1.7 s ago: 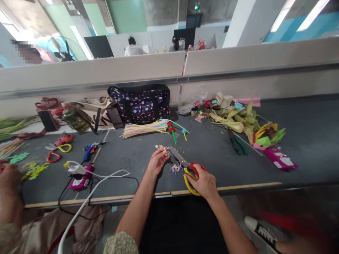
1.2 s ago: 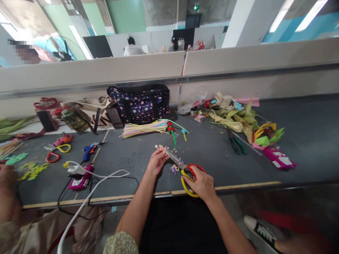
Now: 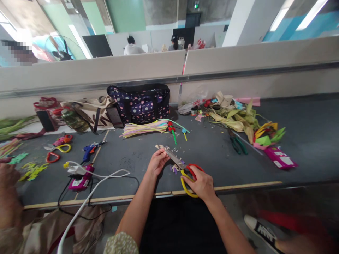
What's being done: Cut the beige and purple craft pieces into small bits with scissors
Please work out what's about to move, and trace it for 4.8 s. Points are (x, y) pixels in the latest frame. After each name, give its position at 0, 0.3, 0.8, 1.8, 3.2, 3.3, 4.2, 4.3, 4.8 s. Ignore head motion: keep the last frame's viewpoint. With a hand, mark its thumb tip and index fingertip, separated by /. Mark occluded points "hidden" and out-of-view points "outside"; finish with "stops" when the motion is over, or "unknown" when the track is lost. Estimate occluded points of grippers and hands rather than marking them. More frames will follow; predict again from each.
red and yellow handled scissors: (184, 170) (184, 170) (184, 170) (184, 169) (195, 165) (195, 165) (196, 164) (196, 164) (191, 170)
small beige and purple craft piece: hidden hidden hidden hidden hidden hidden (174, 168) (174, 167) (170, 150)
left hand: (167, 153)/(165, 152) (167, 152)/(165, 152) (168, 154)/(166, 151) (167, 153)/(167, 151) (163, 153)/(159, 147) (165, 155)/(160, 147) (174, 169)/(174, 169) (173, 168)/(174, 169) (172, 153)/(171, 151)
right hand: (184, 176)/(189, 167) (184, 176)/(189, 167) (184, 176)/(189, 167) (184, 175)/(189, 168) (195, 168)/(200, 164) (195, 169)/(200, 164) (195, 169)/(200, 164) (195, 169)/(200, 164) (191, 176)/(196, 167)

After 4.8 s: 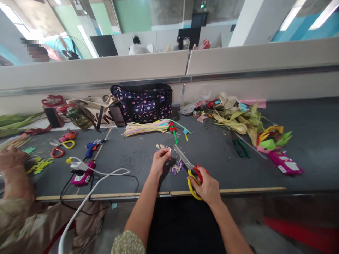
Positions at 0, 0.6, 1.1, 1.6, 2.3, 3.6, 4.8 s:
red and yellow handled scissors: (190, 171) (186, 171) (186, 171) (187, 171) (189, 168) (187, 170) (197, 170)
right hand: (190, 177)/(195, 168) (186, 178)/(190, 168) (185, 177)/(190, 168) (186, 177)/(190, 168) (190, 173)/(196, 166) (187, 177)/(191, 167) (196, 177)/(203, 169)

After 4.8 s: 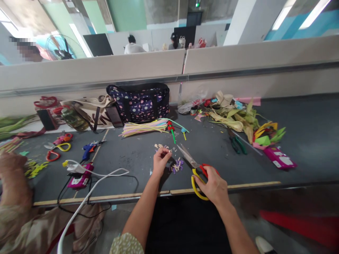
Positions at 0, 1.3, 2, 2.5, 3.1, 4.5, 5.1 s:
red and yellow handled scissors: (196, 168) (186, 171) stops
right hand: (195, 175)/(202, 167) (187, 177)/(191, 167) stops

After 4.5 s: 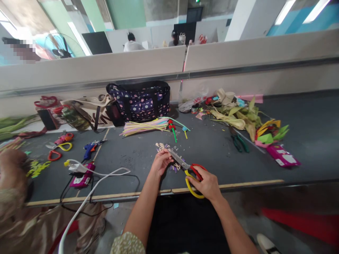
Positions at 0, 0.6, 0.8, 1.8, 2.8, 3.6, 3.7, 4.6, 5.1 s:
red and yellow handled scissors: (189, 170) (189, 169) (189, 169) (193, 164) stops
small beige and purple craft piece: (169, 153) (170, 153) (170, 153) (169, 150) (156, 150) hidden hidden hidden hidden
left hand: (172, 155)/(169, 153) (172, 155)/(169, 153) (171, 155)/(169, 153) (171, 153)/(169, 151) (158, 152)/(159, 149) (162, 155)/(167, 148) (166, 155)/(169, 148) (170, 156)/(174, 152) (176, 151)/(180, 151)
right hand: (189, 177)/(192, 168) (189, 177)/(192, 168) (189, 177)/(192, 168) (193, 170)/(198, 163) stops

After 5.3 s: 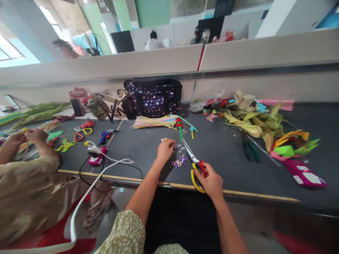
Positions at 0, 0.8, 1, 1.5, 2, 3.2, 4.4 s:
red and yellow handled scissors: (194, 164) (194, 164) (194, 164) (194, 164) (193, 164) (187, 169) (187, 167)
small beige and purple craft piece: hidden hidden hidden hidden (173, 162) (170, 149) (169, 148)
left hand: (172, 146)/(177, 144) (172, 163)/(171, 164) (169, 161)/(171, 162) (166, 158)/(168, 159) (172, 162)/(173, 163) (171, 149)/(171, 149) (172, 149)/(171, 149)
right hand: (195, 171)/(200, 165) (194, 170)/(200, 165) (194, 170)/(200, 165) (194, 170)/(201, 165) (194, 170)/(201, 166) (188, 175)/(194, 166) (188, 174)/(193, 165)

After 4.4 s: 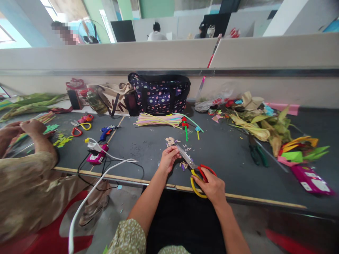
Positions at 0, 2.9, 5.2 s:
red and yellow handled scissors: (194, 169) (214, 172) (214, 172)
left hand: (179, 150)/(178, 150) (166, 157)/(167, 155) unknown

